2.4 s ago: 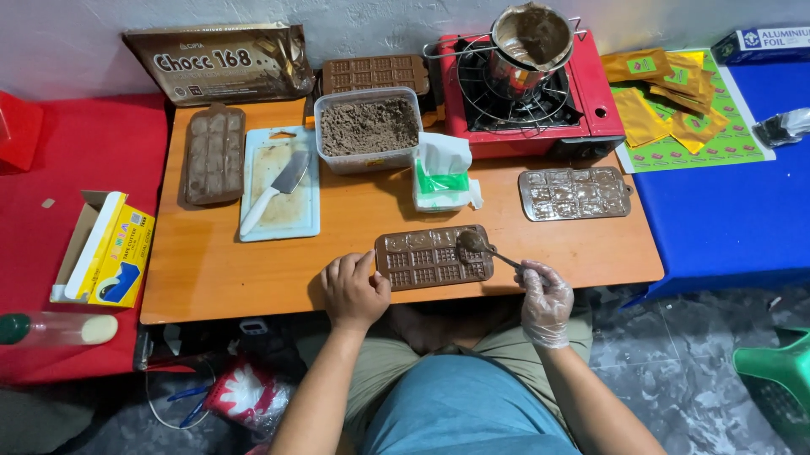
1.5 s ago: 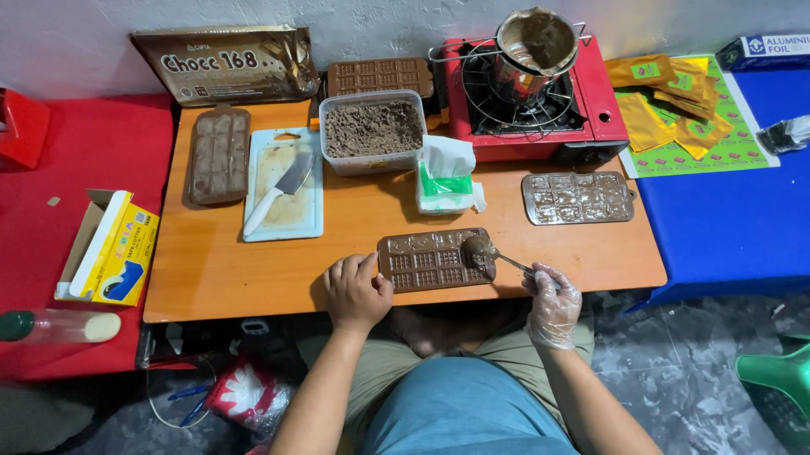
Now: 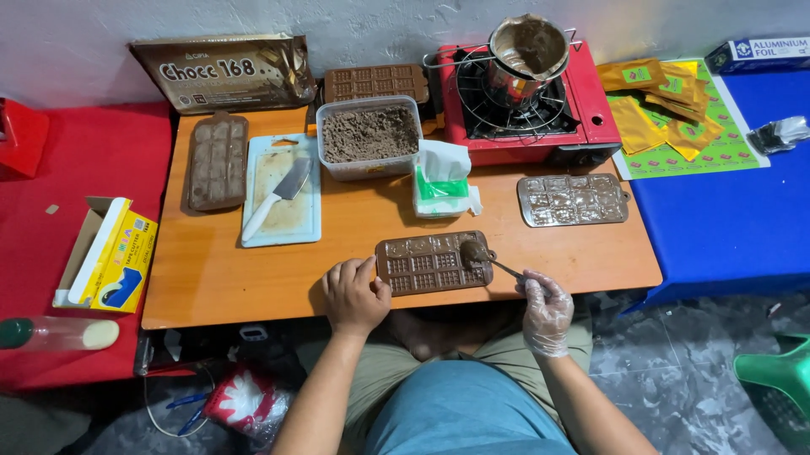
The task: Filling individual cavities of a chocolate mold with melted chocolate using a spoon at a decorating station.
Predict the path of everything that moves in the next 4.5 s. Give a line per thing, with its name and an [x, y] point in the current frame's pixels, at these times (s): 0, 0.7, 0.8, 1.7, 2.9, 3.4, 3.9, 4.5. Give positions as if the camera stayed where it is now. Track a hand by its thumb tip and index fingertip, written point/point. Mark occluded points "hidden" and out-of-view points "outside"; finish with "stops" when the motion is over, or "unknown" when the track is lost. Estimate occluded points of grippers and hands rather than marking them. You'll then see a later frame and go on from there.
chocolate-coated metal spoon: [501, 265] [512, 262] [509, 258] [511, 259] [513, 250] [582, 61] [544, 52] [564, 43]
right hand: [529, 281]/[527, 273] [545, 275]/[543, 268] [539, 271]/[536, 264] [543, 268]/[542, 262] [560, 249]/[553, 242] [632, 72]/[628, 57] [556, 35]/[552, 34] [604, 35]/[586, 31]

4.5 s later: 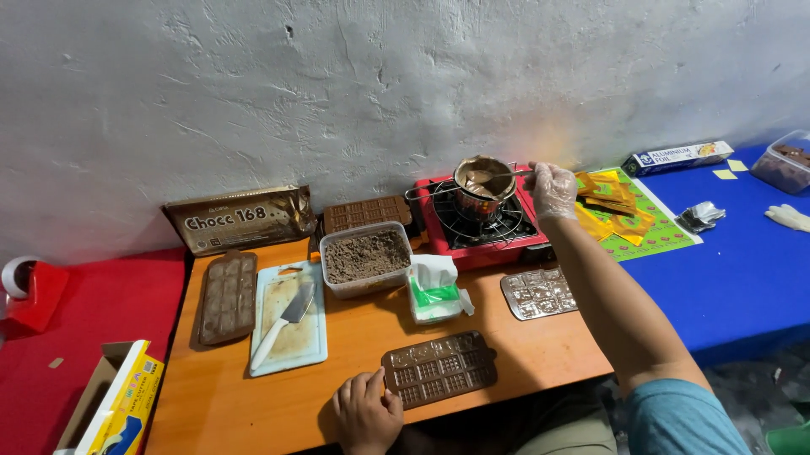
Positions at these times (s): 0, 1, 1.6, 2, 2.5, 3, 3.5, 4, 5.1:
chocolate-coated metal spoon: [511, 174] [514, 178] [518, 175] [518, 173] [521, 172] [516, 181] [523, 190] [508, 329] [494, 341]
right hand: [538, 167]/[525, 165] [545, 183]/[543, 184] [551, 180]/[546, 181] [552, 179]/[547, 178] [552, 176]/[549, 176] [547, 184]/[542, 183] [561, 192]/[556, 193] [549, 322]/[537, 317] [518, 350]/[510, 343]

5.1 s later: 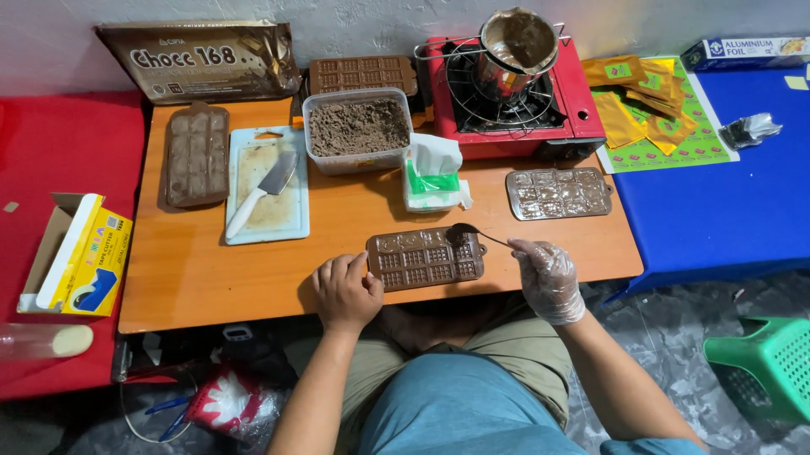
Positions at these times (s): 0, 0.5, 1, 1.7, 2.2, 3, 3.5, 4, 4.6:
chocolate-coated metal spoon: [491, 238] [497, 238] [503, 248] [501, 248] [500, 241] [491, 248] [496, 242] [494, 245] [512, 238]
right hand: [516, 250]/[509, 241] [520, 250]/[513, 241] [529, 259]/[521, 250] [527, 259]/[520, 252] [526, 255]/[519, 249] [522, 258]/[512, 252] [529, 256]/[520, 248] [523, 258]/[516, 250] [551, 251]/[539, 241]

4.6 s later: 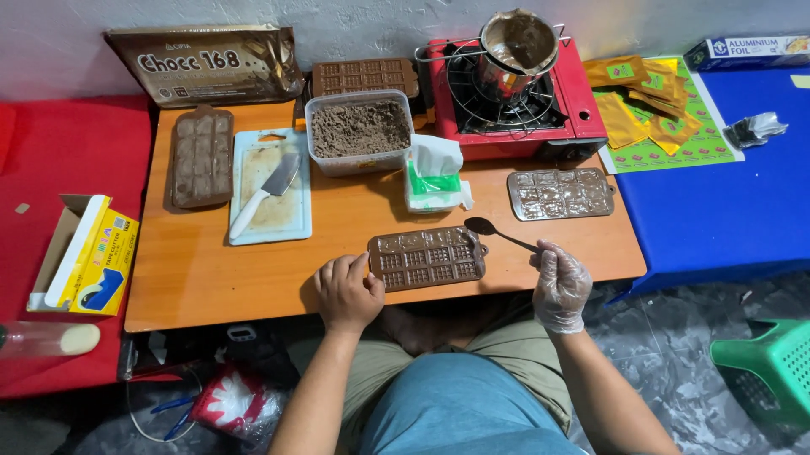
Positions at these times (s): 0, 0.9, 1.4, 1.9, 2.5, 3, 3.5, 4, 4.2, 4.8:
chocolate-coated metal spoon: [511, 239] [486, 238] [493, 249] [492, 258] [498, 254] [497, 257] [503, 251] [513, 238] stops
right hand: [550, 252]/[538, 242] [516, 251]/[508, 245] [522, 264]/[514, 258] [516, 271]/[508, 265] [527, 272]/[519, 264] [526, 275]/[519, 269] [535, 269]/[530, 266] [557, 253]/[546, 245] [556, 250]/[546, 243] [551, 255]/[543, 246]

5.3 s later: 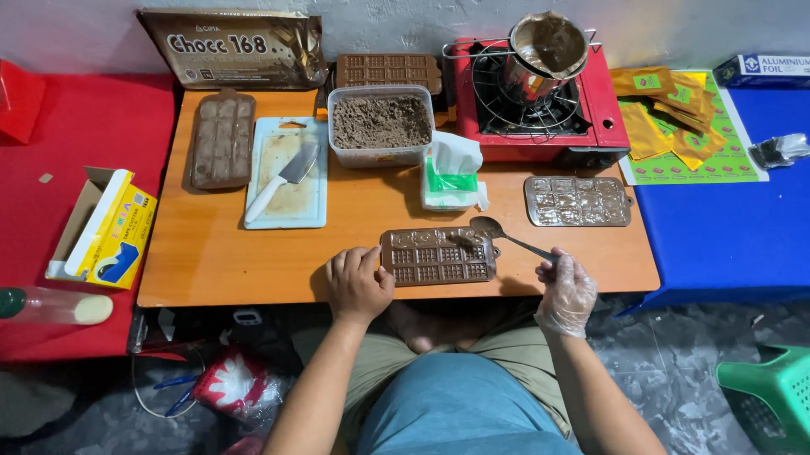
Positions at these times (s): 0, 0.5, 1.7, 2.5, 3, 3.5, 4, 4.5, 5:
chocolate-coated metal spoon: [520, 243] [451, 259] [403, 268] [434, 267] [442, 254] [508, 220] [606, 63] [561, 54] [558, 49]
right hand: [561, 257]/[554, 250] [496, 270]/[485, 263] [418, 273]/[415, 267] [450, 271]/[444, 266] [466, 254]/[454, 256] [550, 215]/[544, 217] [660, 70]/[641, 71] [578, 43]/[570, 47] [579, 41]/[568, 46]

